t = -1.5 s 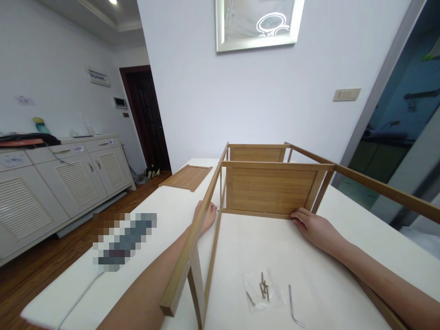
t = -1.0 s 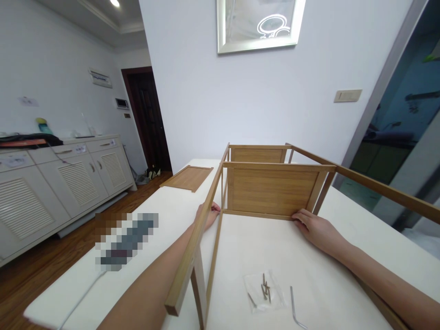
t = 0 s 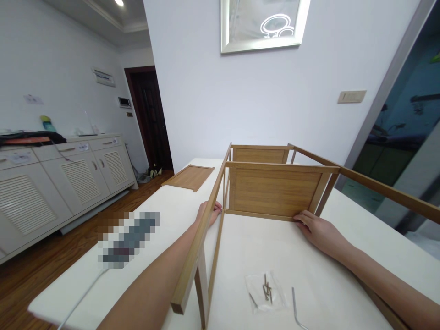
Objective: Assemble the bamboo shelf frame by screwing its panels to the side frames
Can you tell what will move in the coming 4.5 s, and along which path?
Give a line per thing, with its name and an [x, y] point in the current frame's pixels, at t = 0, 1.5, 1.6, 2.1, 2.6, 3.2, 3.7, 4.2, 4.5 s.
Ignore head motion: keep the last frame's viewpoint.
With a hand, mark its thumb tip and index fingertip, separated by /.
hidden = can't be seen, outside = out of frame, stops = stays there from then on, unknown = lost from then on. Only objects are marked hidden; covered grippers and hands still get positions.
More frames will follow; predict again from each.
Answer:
right hand: [299, 221]/[293, 220] [309, 217]/[309, 223] [309, 216]/[314, 222] [310, 218]/[318, 224] [312, 220]/[318, 223] stops

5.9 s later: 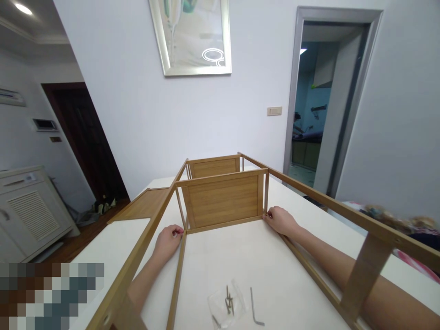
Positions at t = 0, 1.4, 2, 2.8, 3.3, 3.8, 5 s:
silver hex key: [253, 310] [253, 310] [253, 310] [253, 310] [253, 310] [253, 310] [246, 279]
left hand: [180, 232]/[183, 233] [181, 231]/[183, 234] [181, 232]/[184, 234] [188, 230]/[189, 228] [188, 230]/[192, 229] [181, 271]/[187, 259] outside

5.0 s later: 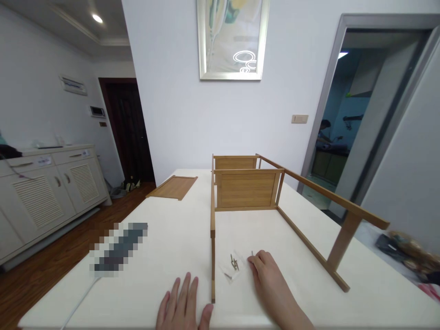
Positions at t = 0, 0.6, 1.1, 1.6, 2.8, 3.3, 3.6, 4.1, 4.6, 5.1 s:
bamboo shelf frame: [247, 191] [247, 191] [247, 191] [246, 191] [272, 194] [269, 195] [267, 197] [265, 201] [260, 206] [256, 208]
left hand: [204, 299]/[200, 279] [153, 242]/[140, 247] [173, 244]/[170, 240] [215, 256]/[224, 251] [312, 294]/[319, 280] [248, 209]/[243, 201] [249, 208]/[247, 209] [253, 218]/[250, 223] [260, 226]/[258, 230] [261, 233]/[263, 237]
right hand: [254, 262]/[248, 265] [254, 261]/[248, 264] [255, 261]/[248, 258] [272, 268]/[255, 256] unknown

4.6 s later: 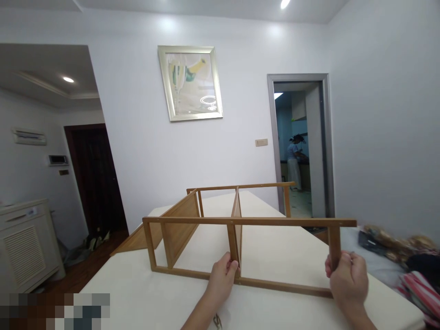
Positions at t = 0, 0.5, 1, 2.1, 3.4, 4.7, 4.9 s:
silver hex key: hidden hidden [251, 284] [254, 282] [255, 280] [251, 275] [252, 274]
left hand: [237, 259]/[237, 265] [240, 268]/[243, 272] [240, 268]/[238, 282] [239, 282]/[240, 284] [239, 280]/[240, 283] [233, 265]/[240, 272] [229, 264]/[240, 271]
right hand: [342, 250]/[336, 256] [336, 242]/[332, 249] [264, 287]/[254, 283] [261, 277]/[260, 283] [261, 275]/[261, 285] [263, 272]/[260, 279] [262, 272]/[259, 278]

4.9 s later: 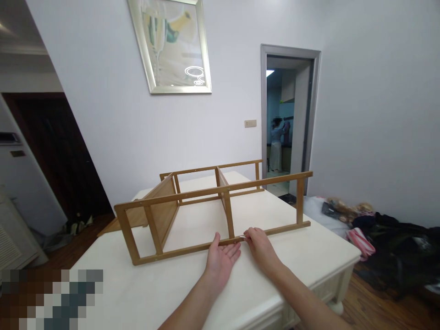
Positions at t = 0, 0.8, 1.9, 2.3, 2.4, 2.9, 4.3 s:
silver hex key: [241, 237] [239, 244] [239, 245] [240, 244] [240, 244] [240, 245] [239, 251]
right hand: [249, 235]/[247, 240] [242, 247]/[241, 252] [244, 246]/[238, 245] [245, 247]/[239, 248] [244, 248]/[239, 249] [244, 247]/[239, 249] [240, 251]/[236, 253]

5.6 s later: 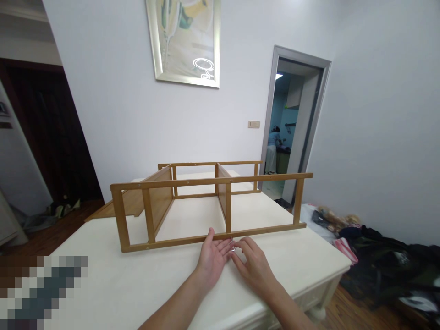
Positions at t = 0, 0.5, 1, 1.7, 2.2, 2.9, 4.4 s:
right hand: [235, 251]/[233, 247] [237, 246]/[237, 254] [239, 248]/[237, 249] [237, 249]/[238, 253] [236, 250]/[234, 248] [242, 254]/[231, 250] [238, 251]/[236, 258]

